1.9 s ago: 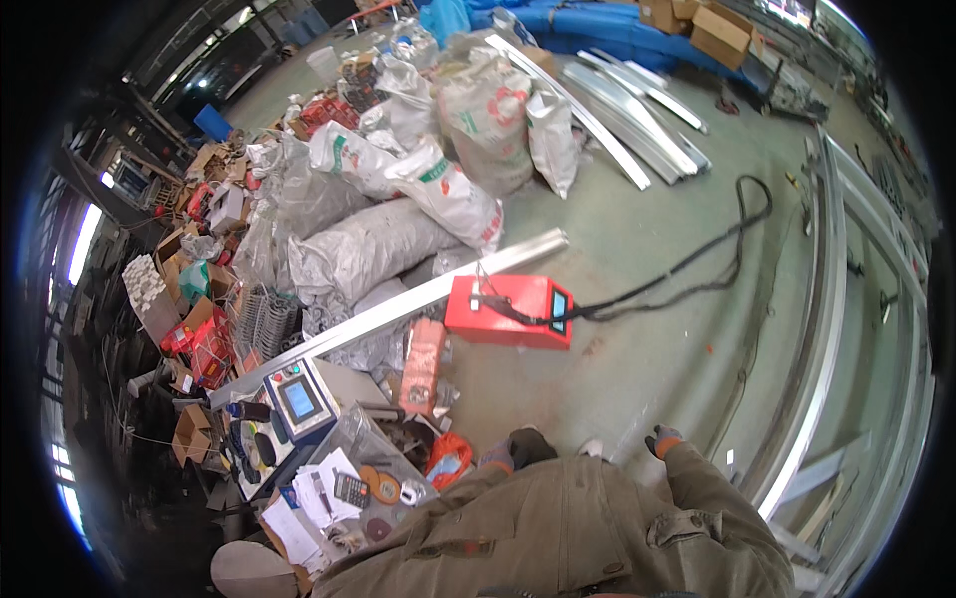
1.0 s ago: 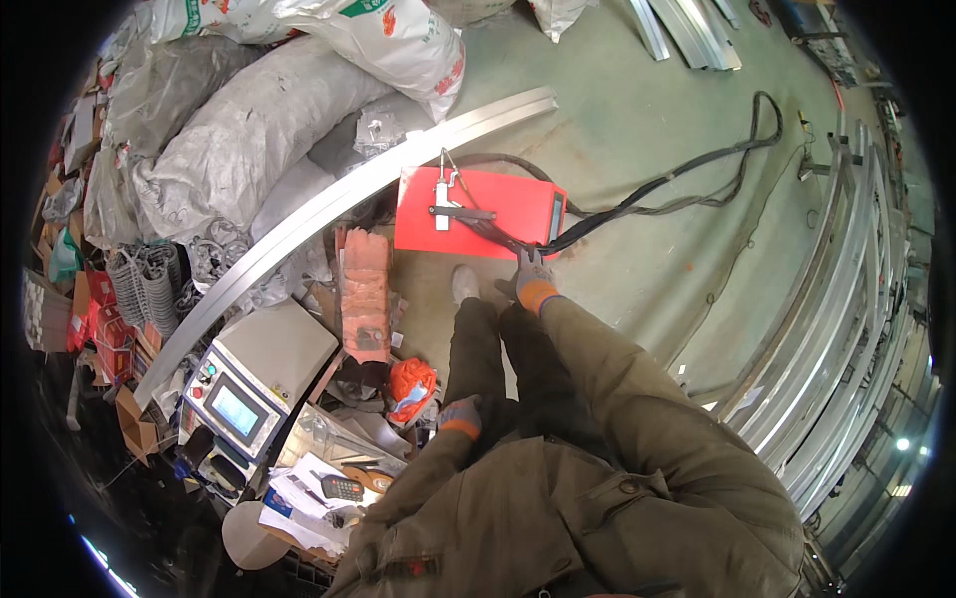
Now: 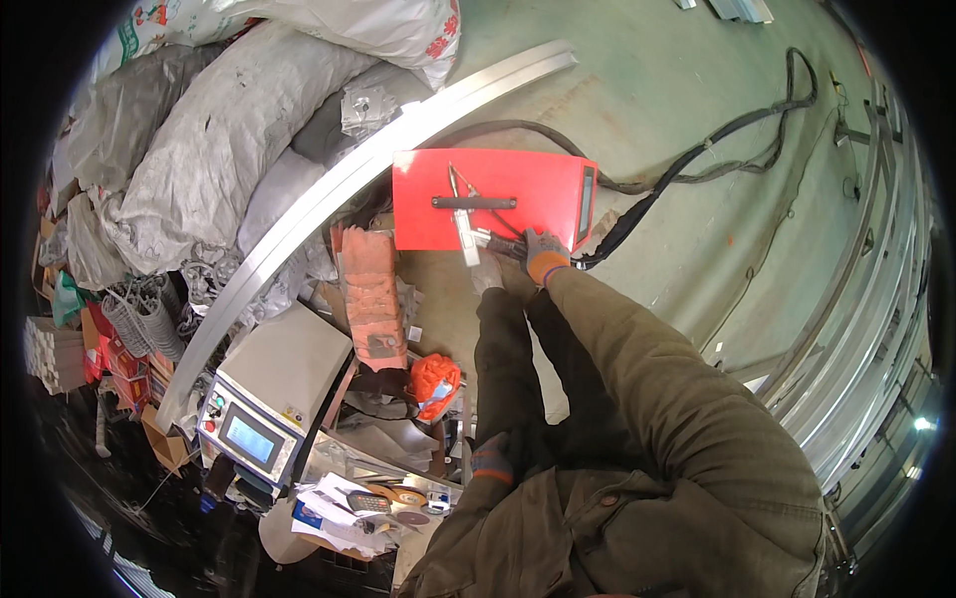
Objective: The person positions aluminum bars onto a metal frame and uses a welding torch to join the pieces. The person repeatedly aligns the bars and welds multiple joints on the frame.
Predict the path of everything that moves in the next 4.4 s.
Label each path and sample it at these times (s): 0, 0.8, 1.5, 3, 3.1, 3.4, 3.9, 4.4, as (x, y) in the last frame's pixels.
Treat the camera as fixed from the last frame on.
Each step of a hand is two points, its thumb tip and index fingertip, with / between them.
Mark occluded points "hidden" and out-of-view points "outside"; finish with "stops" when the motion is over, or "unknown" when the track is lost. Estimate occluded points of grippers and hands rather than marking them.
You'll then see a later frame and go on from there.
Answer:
silver welding torch with black cable: (468, 238) (610, 329) outside outside outside (696, 597) (717, 571) (747, 549)
left hand: (519, 437)/(509, 443) (496, 364)/(499, 349) (625, 411)/(611, 401) (581, 548)/(584, 540) (581, 550)/(585, 542) (580, 546)/(588, 539) (587, 558)/(593, 551) (626, 565)/(625, 558)
right hand: (528, 251)/(532, 236) (662, 337)/(677, 311) outside outside outside (685, 588)/(686, 580) (708, 559)/(714, 553) (752, 533)/(748, 529)

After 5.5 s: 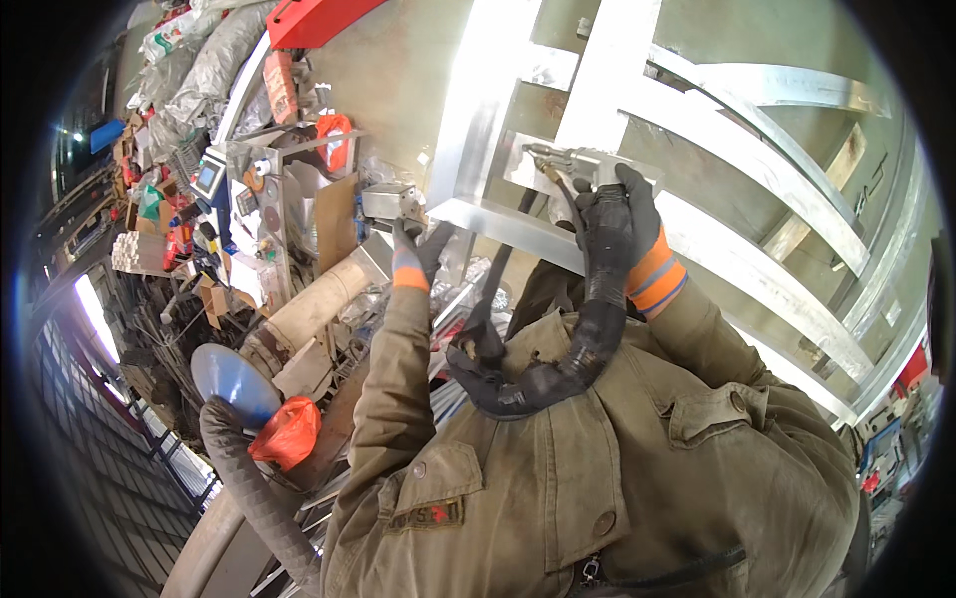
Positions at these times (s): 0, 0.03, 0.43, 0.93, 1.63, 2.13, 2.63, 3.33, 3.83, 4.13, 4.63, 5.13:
silver welding torch with black cable: (597, 167) (602, 168) (607, 176) (606, 183) (590, 181) (611, 139) (549, 193) (543, 191) (546, 190) (556, 191) (566, 193) (566, 195)
short mitred aluminum bar: (732, 332) (732, 332) (718, 343) (727, 365) (629, 286) (643, 292) (693, 323) (693, 309) (695, 306) (707, 324) stops
left hand: (445, 230)/(398, 217) (455, 223)/(402, 213) (486, 198)/(428, 207) (486, 192)/(432, 203) (468, 207)/(441, 200) (461, 212)/(447, 194) (457, 211)/(453, 196) (454, 207)/(451, 193) (455, 208)/(453, 199) (464, 178)/(449, 166) stops
right hand: (627, 166)/(581, 175) (633, 166)/(588, 173) (634, 176)/(588, 189) (633, 184)/(589, 193) (624, 182)/(575, 199) (642, 142)/(592, 157) (573, 181)/(537, 203) (562, 180)/(533, 197) (567, 179)/(536, 201) (579, 182)/(542, 196) (591, 184)/(553, 200) (589, 186)/(547, 200)

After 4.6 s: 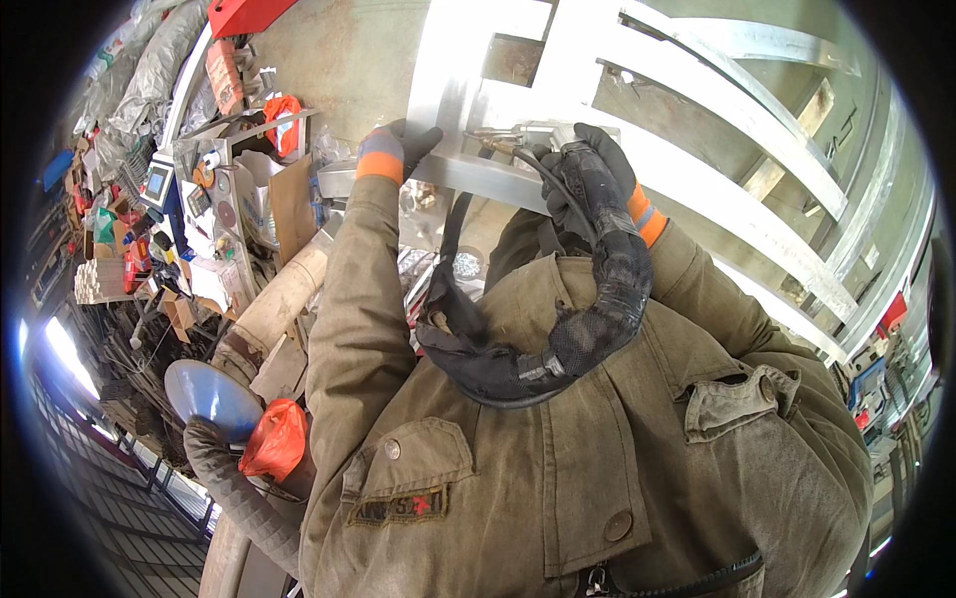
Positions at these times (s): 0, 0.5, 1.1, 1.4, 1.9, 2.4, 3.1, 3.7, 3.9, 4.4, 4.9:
silver welding torch with black cable: (556, 138) (556, 140) (538, 139) (528, 141) (529, 139) (525, 139) stops
left hand: (439, 135)/(413, 133) (439, 133)/(416, 131) (428, 170)/(417, 160) (413, 170)/(413, 164) (404, 172)/(409, 166) (405, 170)/(408, 160) (403, 170)/(411, 166) (406, 170)/(409, 161) (406, 170)/(409, 161) (401, 167)/(410, 165) (405, 166)/(407, 156)
right hand: (582, 127)/(541, 146) (580, 129)/(536, 145) (563, 125)/(523, 148) (554, 127)/(511, 151) (555, 126)/(515, 151) (549, 125)/(513, 152) (548, 123)/(516, 147) stops

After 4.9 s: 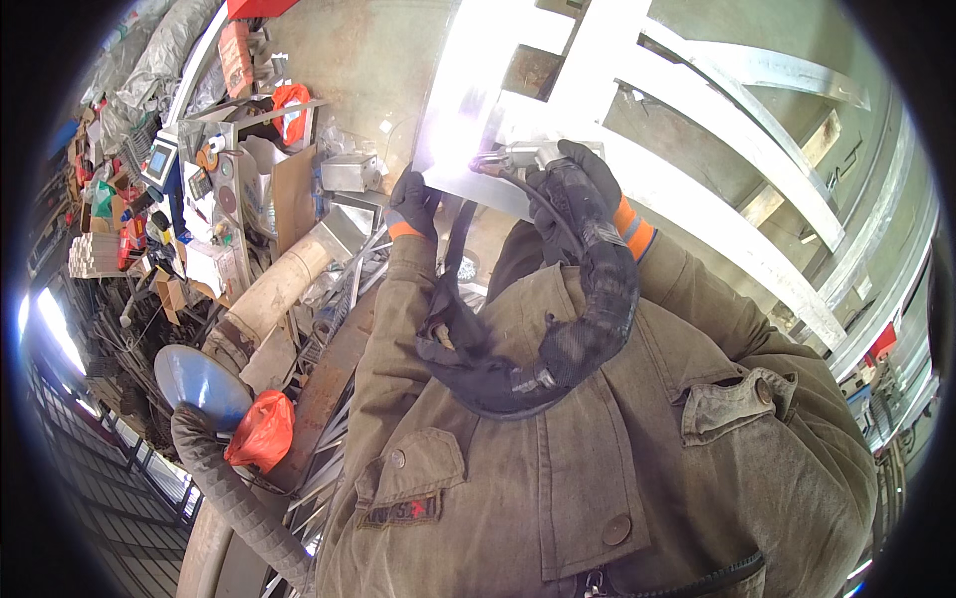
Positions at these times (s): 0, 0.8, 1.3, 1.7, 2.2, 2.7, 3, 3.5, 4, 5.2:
silver welding torch with black cable: (535, 155) (542, 157) (602, 149) (616, 149) (724, 238) (711, 373) (760, 406) (775, 496) (755, 547) (868, 295)
short mitred aluminum bar: (710, 281) (709, 284) (696, 280) (696, 278) (727, 268) stops
left hand: (415, 174)/(418, 164) (412, 171)/(416, 161) (446, 186)/(452, 194) (450, 179)/(478, 176) (473, 248)/(474, 241) (408, 368)/(414, 372) (428, 359)/(433, 368) (653, 243)/(623, 245) (722, 303)/(711, 290) (793, 344)/(796, 320)
right hand: (562, 144)/(533, 164) (565, 143)/(530, 164) (610, 146)/(566, 160) (623, 146)/(573, 155) (725, 239)/(685, 210) (701, 351)/(684, 320) (755, 388)/(746, 362) (772, 485)/(784, 480) (750, 541)/(767, 531) (858, 287)/(851, 282)

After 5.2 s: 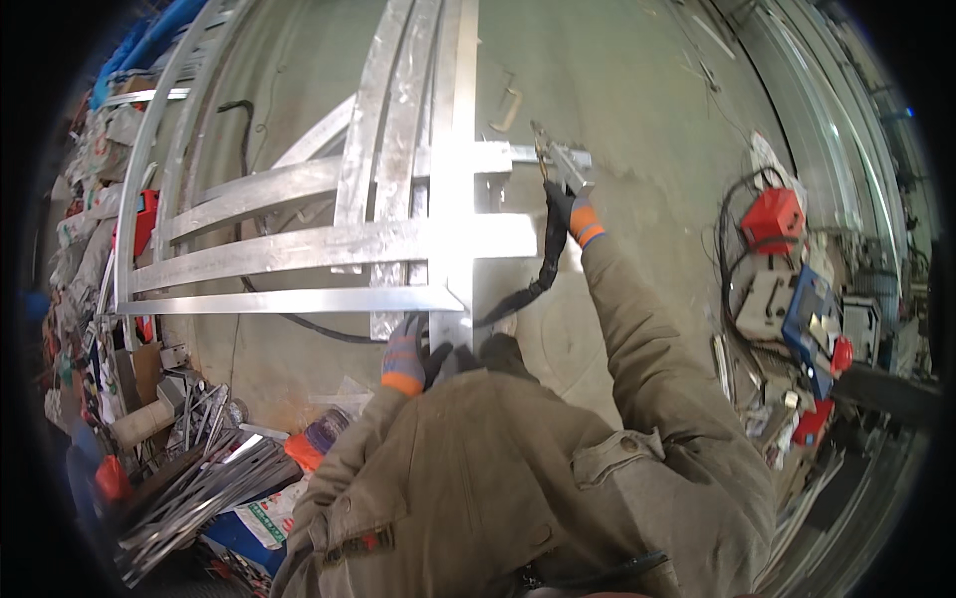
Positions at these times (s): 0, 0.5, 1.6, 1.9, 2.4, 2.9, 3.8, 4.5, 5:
long mitred aluminum bar: (465, 82) (465, 82) (453, 135) (454, 139) (458, 143) (456, 144) (440, 141) (467, 44) (466, 39)
left hand: (449, 347)/(420, 316) (447, 348)/(414, 300) (452, 310)/(445, 284) (452, 310)/(445, 284) (453, 310)/(444, 282) (455, 311)/(445, 286) (479, 320)/(477, 321) (475, 309)/(467, 327) (477, 310)/(474, 327)
right hand: (545, 181)/(548, 191) (550, 193)/(558, 193) (477, 297)/(478, 282) (476, 296)/(476, 281) (483, 310)/(473, 292) (473, 307)/(478, 291) (478, 311)/(479, 302) (462, 129)/(493, 118) (464, 131)/(494, 121)

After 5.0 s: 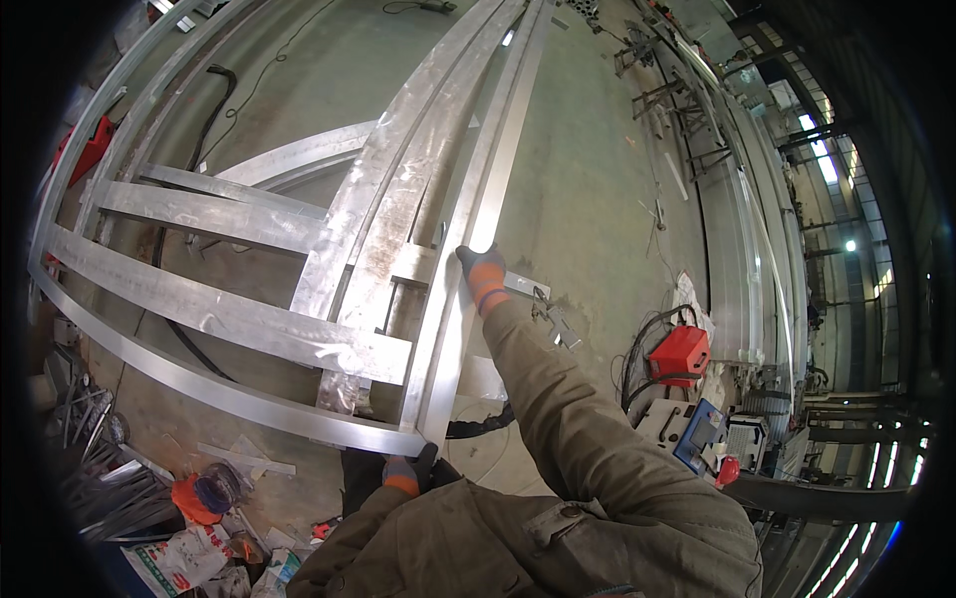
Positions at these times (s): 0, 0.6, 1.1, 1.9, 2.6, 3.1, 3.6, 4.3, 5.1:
short mitred aluminum bar: (179, 380) (206, 387) (219, 390) (225, 391) (229, 406) (226, 409) (222, 391) (233, 398) (237, 399)
long mitred aluminum bar: (508, 149) (488, 205) (475, 254) (469, 274) (457, 300) (457, 300) (459, 277) (458, 284) (468, 290)
left hand: (434, 448)/(421, 456) (433, 451)/(419, 454) (430, 449)/(420, 455) (435, 470)/(414, 460) (431, 446)/(397, 411) (426, 440)/(396, 408) (414, 443)/(395, 439) (435, 432)/(430, 448) (425, 437)/(427, 458)
right hand: (460, 248)/(491, 245) (447, 268)/(489, 251) (436, 323)/(477, 295) (449, 331)/(462, 314) (463, 429)/(462, 417) (469, 421)/(465, 411) (431, 430)/(433, 430) (440, 439)/(447, 440) (559, 369)/(572, 371)

